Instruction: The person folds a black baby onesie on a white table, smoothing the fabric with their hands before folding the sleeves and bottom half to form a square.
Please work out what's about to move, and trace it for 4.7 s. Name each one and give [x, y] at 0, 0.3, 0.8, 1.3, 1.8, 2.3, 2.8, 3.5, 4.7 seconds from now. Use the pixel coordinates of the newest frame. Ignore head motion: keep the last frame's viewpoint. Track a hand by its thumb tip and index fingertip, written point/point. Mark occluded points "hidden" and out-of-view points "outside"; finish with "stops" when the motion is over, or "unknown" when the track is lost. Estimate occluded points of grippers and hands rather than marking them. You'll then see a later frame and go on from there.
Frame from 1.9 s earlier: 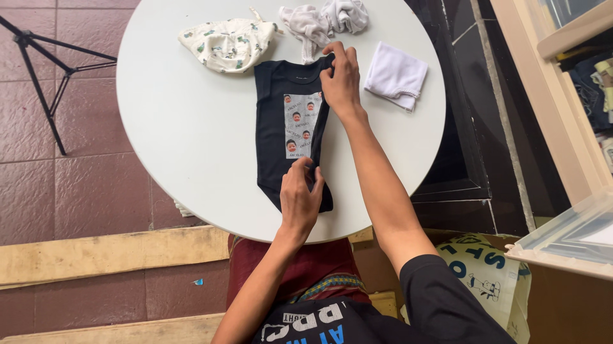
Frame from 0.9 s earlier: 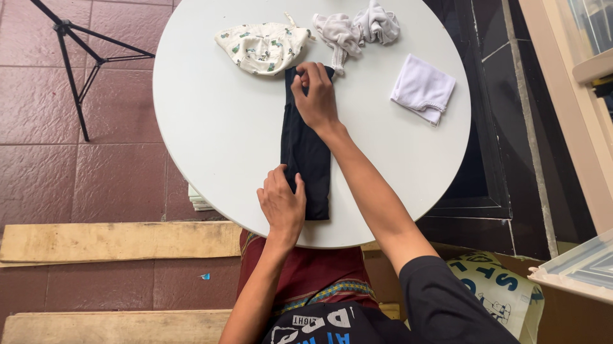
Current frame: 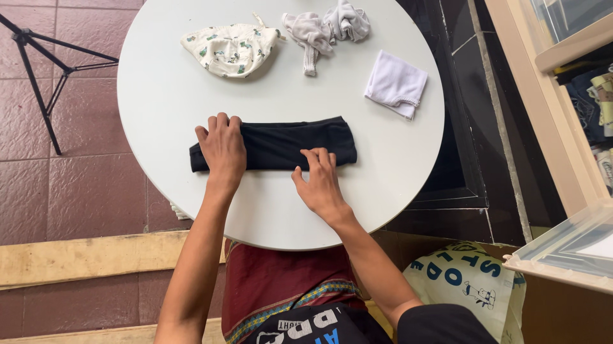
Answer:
black baby onesie: [274, 145] [273, 144] [274, 144] [276, 145] [278, 147] [278, 148] [278, 148] [299, 146] [301, 141]
left hand: [231, 133]/[235, 131] [237, 132]/[236, 126] [241, 128]/[238, 122] [240, 127]/[236, 126] [244, 132]/[234, 118] [291, 153]/[282, 128] [291, 159]/[274, 124] [279, 157]/[264, 128] [229, 155]/[218, 154]
right hand: [297, 170]/[303, 152] [324, 143]/[322, 128] [326, 129]/[331, 124] [331, 124]/[332, 123] [323, 129]/[326, 122] [296, 152]/[320, 119] [297, 155]/[319, 119] [319, 149]/[338, 112] [263, 135]/[263, 121]

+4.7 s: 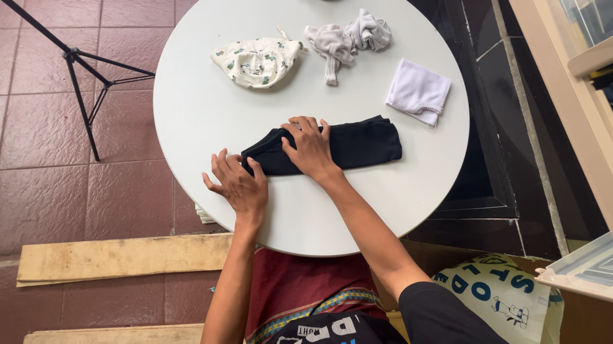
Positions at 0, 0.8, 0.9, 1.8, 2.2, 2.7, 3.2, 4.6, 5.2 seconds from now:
black baby onesie: [322, 147] [322, 147] [322, 147] [325, 148] [325, 147] [336, 147] [339, 148] [345, 149] [346, 148]
left hand: [251, 161]/[241, 160] [251, 162]/[241, 158] [250, 164]/[240, 159] [258, 160]/[247, 159] [260, 157]/[250, 152] [292, 154]/[277, 140] [300, 164]/[300, 144] [315, 170]/[310, 146] [313, 171]/[310, 143]
right hand: [284, 141]/[284, 128] [282, 137]/[276, 128] [283, 139]/[277, 127] [291, 160]/[298, 132] [290, 160]/[298, 132] [296, 164]/[297, 156] [298, 165]/[312, 158] [337, 160]/[343, 146] [320, 165]/[324, 141]

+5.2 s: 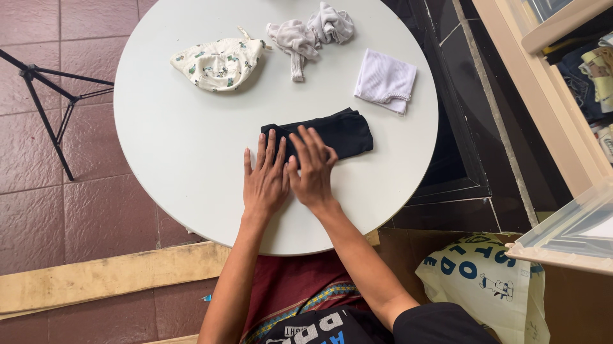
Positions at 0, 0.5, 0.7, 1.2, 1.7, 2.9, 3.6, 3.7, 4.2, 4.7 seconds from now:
left hand: [287, 165]/[282, 138] [287, 165]/[281, 137] [288, 165]/[281, 138] [286, 166]/[279, 143] [286, 167]/[279, 140] [287, 168]/[280, 141] [284, 167]/[273, 140] [284, 167]/[273, 140] [284, 168]/[273, 141] [275, 160]/[259, 149]
right hand: [292, 158]/[294, 134] [284, 156]/[287, 138] [283, 142]/[287, 128] [265, 130]/[273, 129] [269, 122]/[275, 127] [269, 148]/[274, 122] [271, 147]/[274, 122] [272, 145]/[273, 120] [273, 147]/[271, 128] [294, 138]/[294, 122]

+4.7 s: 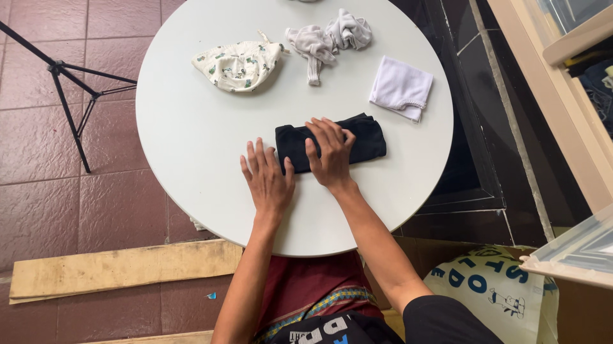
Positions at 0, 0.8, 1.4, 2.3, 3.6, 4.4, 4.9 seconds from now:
left hand: [287, 161]/[272, 150] [290, 165]/[280, 163] [304, 179]/[294, 149] [296, 176]/[295, 145] [287, 167]/[279, 166] [297, 160]/[284, 150] [348, 176]/[344, 155]
right hand: [307, 140]/[308, 124] [318, 151]/[329, 145] [324, 149]/[331, 137] [325, 149]/[336, 131] [318, 152]/[317, 134] [315, 156]/[315, 138] [345, 141]/[348, 132]

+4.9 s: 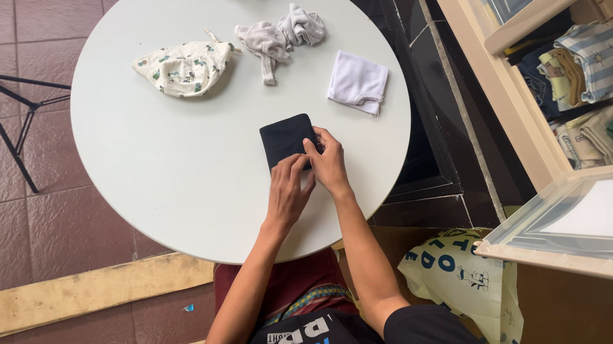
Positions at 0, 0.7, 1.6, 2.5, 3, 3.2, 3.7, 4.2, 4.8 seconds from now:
black baby onesie: [290, 143] [293, 149] [294, 151] [293, 148] [285, 129] [268, 122] [268, 144] stops
left hand: [311, 174]/[305, 155] [298, 178]/[292, 147] [298, 178]/[286, 148] [297, 171]/[283, 147] [283, 172]/[278, 154] [275, 174]/[267, 158] [269, 170]/[254, 159] [261, 162]/[252, 155] [258, 168]/[249, 163]
right hand: [306, 140]/[309, 129] [308, 142]/[303, 120] [298, 143]/[301, 118] [293, 146]/[298, 124] [289, 131]/[295, 110] [277, 140]/[273, 118] [262, 189]/[273, 161] [287, 159]/[283, 145] [263, 157]/[262, 134]

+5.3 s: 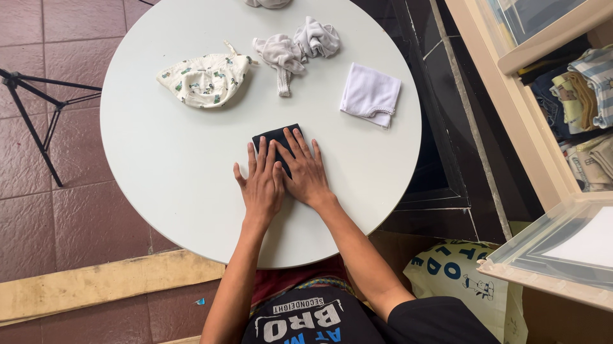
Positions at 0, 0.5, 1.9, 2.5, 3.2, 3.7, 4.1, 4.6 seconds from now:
black baby onesie: [280, 152] [280, 151] [292, 154] [354, 112] [403, 61] [393, 75] [393, 79] [389, 81]
left hand: [276, 165]/[270, 144] [276, 165]/[266, 145] [277, 143]/[274, 137] [334, 104]/[340, 100] [390, 53]/[400, 46] [376, 88]/[392, 77] [377, 94]/[382, 66] [381, 78]/[375, 61]
right hand: [276, 167]/[276, 142] [282, 162]/[276, 141] [302, 143]/[299, 131] [368, 108]/[366, 98] [413, 68]/[419, 52] [397, 104]/[400, 92] [400, 107]/[402, 93] [397, 88]/[413, 76]

